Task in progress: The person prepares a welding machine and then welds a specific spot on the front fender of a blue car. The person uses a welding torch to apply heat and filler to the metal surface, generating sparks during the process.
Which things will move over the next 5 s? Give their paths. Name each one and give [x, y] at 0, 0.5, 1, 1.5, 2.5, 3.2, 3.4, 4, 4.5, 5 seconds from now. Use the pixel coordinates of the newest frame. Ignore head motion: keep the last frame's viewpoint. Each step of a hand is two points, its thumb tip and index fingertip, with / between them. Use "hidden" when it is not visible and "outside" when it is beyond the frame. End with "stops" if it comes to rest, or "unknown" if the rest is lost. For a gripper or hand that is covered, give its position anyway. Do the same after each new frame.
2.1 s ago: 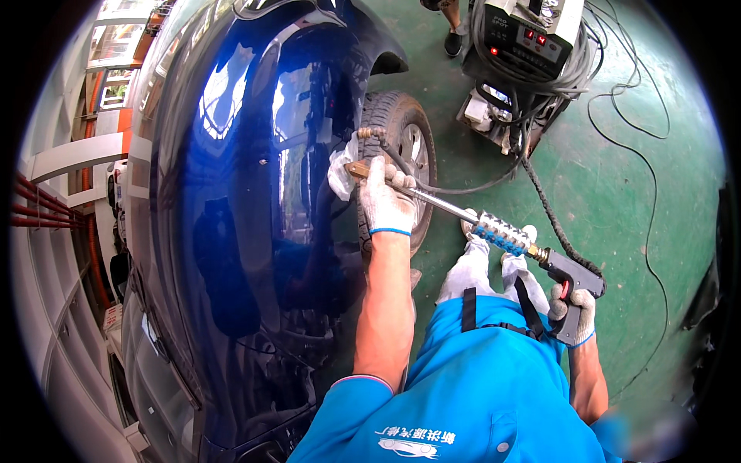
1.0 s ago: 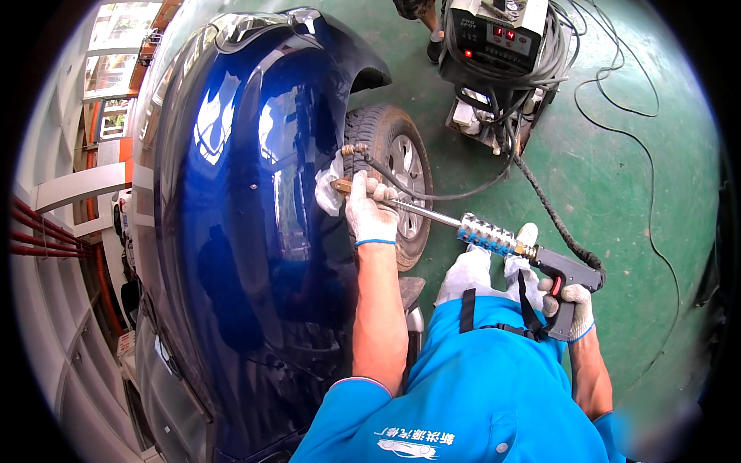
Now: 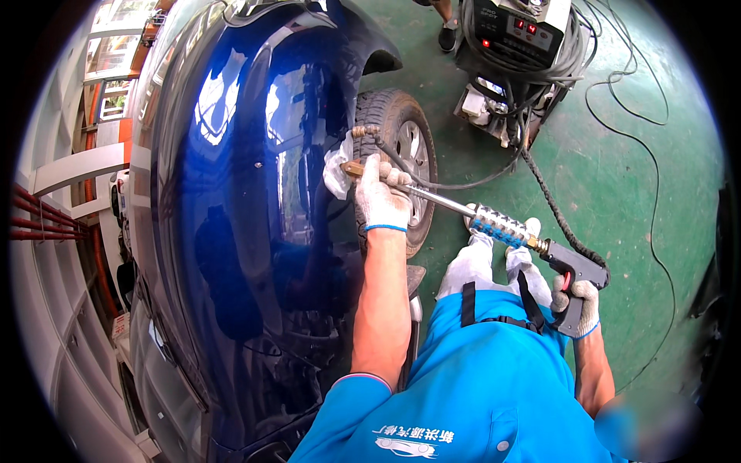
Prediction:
left hand: [371, 155]/[374, 163] [370, 154]/[372, 162] [370, 155]/[373, 165] [367, 156]/[369, 165] [468, 189]/[472, 187] [357, 146]/[367, 154] [347, 156]/[357, 168] [357, 161]/[361, 173] [358, 160]/[362, 174] [385, 172]/[394, 177]

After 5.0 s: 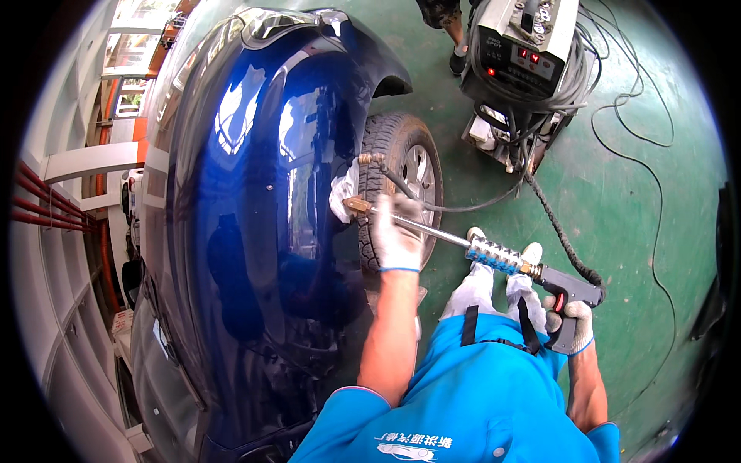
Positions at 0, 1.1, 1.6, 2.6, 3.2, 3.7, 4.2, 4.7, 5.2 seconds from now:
spot welding gun with slide hammer: [486, 252] [488, 247] [491, 252] [482, 248] [474, 243] [478, 243] [486, 246] stops
left hand: [390, 196]/[398, 201] [358, 184]/[368, 188] [364, 184]/[367, 194] [358, 182]/[356, 170] [345, 176]/[343, 188] [374, 195]/[379, 189] [461, 213]/[460, 209] [422, 196]/[430, 199] [446, 201]/[453, 204]
right hand: [571, 308]/[552, 287] [581, 306]/[563, 288] [585, 307]/[565, 286] [568, 302]/[549, 290] [555, 297]/[545, 294] [562, 299]/[546, 289] [569, 301]/[553, 280] stops

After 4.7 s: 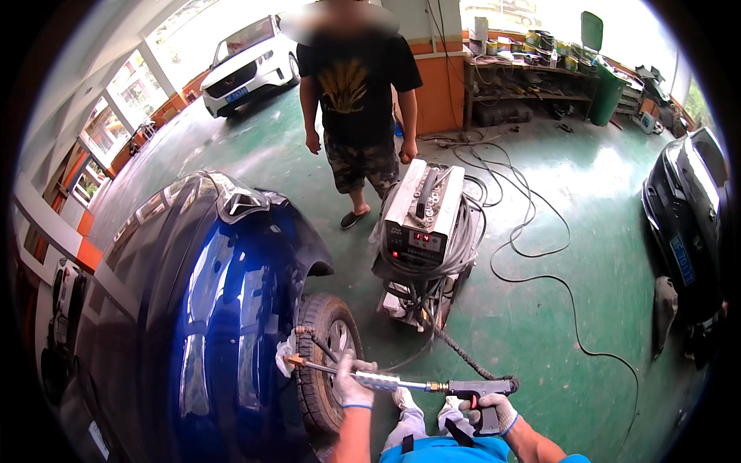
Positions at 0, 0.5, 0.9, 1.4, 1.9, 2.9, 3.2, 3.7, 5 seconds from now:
left hand: [348, 355]/[354, 357] [367, 358]/[373, 359] [310, 345]/[311, 349] [294, 343]/[302, 346] [303, 350]/[305, 354] [389, 367]/[388, 367] [384, 370]/[386, 370] [285, 358]/[297, 363] [309, 362]/[317, 362]
right hand: [484, 400]/[463, 403] [487, 398]/[467, 400] [495, 396]/[475, 391] [499, 395]/[478, 390] [497, 399]/[477, 394] [495, 402]/[475, 399] [495, 402]/[476, 400] [495, 401]/[479, 406] [494, 402]/[475, 396]

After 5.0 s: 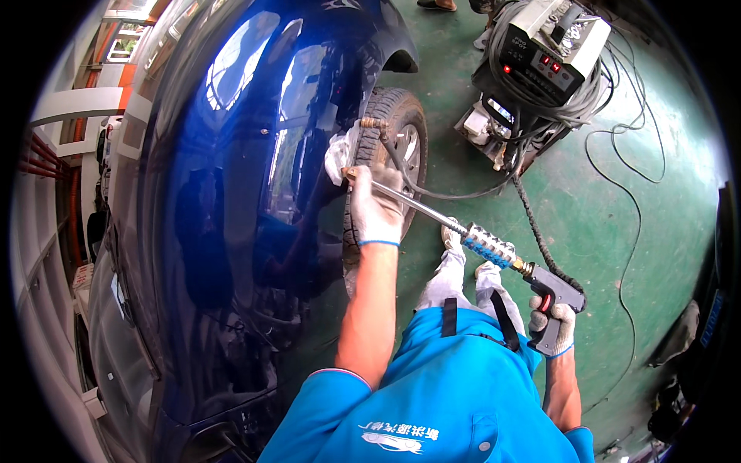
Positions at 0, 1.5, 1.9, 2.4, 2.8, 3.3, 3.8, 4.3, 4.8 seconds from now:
left hand: [366, 170]/[376, 172] [341, 164]/[357, 175] [353, 150]/[358, 152] [354, 149]/[353, 154] [362, 163]/[374, 164] [463, 203]/[465, 201] [329, 153]/[342, 162] [362, 144]/[364, 167] [335, 237]/[343, 193]
right hand: [557, 308]/[540, 286] [564, 317]/[546, 297] [560, 310]/[541, 288] [560, 307]/[540, 287] [560, 308]/[541, 285] [559, 309]/[540, 287] [559, 316]/[536, 308] [550, 321]/[528, 310] [545, 325]/[523, 298]

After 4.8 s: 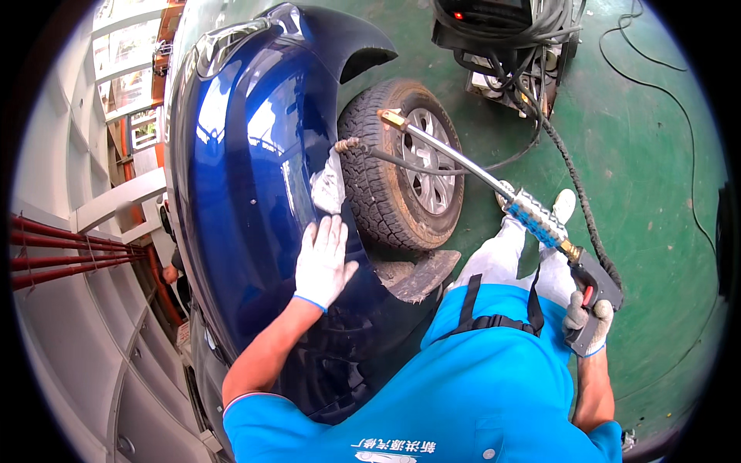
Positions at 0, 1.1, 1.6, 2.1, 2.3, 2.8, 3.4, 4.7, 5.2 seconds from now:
spot welding gun with slide hammer: [524, 211] [495, 235] [480, 240] [481, 236] [480, 238] [483, 235] [485, 231] [477, 236] [477, 236]
left hand: [353, 262]/[342, 222] [415, 183]/[426, 182] [404, 193]/[412, 195] [403, 191]/[411, 192] [401, 192]/[409, 193] [457, 198]/[468, 199] [440, 196]/[457, 200] [322, 173]/[328, 182] [321, 174]/[326, 182]
right hand: [601, 305]/[576, 272] [600, 312]/[571, 300] [594, 311]/[569, 305] [595, 309]/[572, 305] [594, 308]/[570, 296] [595, 307]/[571, 283] [602, 301]/[579, 280] [604, 303]/[581, 282] [605, 301]/[582, 272]

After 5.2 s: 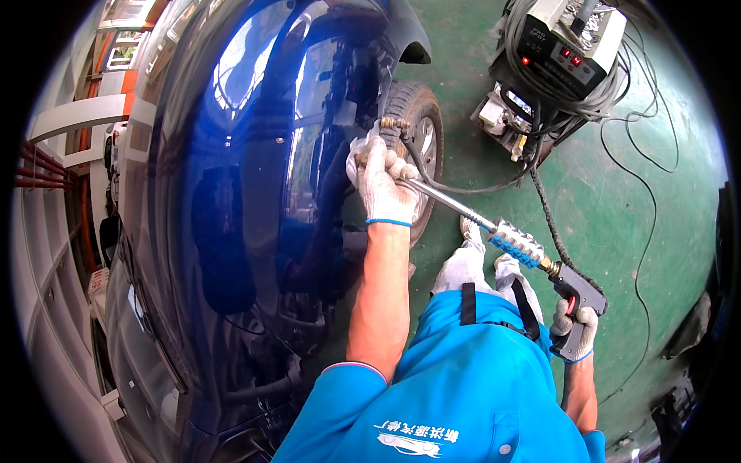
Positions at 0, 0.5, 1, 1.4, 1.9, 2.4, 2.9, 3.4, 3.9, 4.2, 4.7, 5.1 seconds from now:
spot welding gun with slide hammer: [508, 238] [508, 237] [508, 235] [505, 239] [525, 237] [539, 232] [520, 241] [497, 253] [497, 251] [497, 251] [497, 249] [504, 247]
left hand: [374, 138]/[375, 148] [429, 176]/[444, 178] [481, 195]/[491, 198] [348, 145]/[363, 158] [409, 127]/[395, 102] [362, 221]/[370, 177] [448, 223]/[434, 198] [449, 197]/[451, 203] [447, 196]/[450, 203] [446, 195]/[451, 198] [485, 211]/[490, 214] [439, 184]/[447, 190]
right hand: [583, 310]/[563, 288] [584, 310]/[566, 284] [586, 309]/[565, 284] [579, 316]/[560, 304] [572, 326]/[553, 297] [561, 327]/[543, 295] [565, 330]/[548, 300] [563, 325]/[542, 320] [564, 324]/[542, 318] [563, 325]/[544, 319] [568, 324]/[546, 314] [573, 322]/[551, 313]

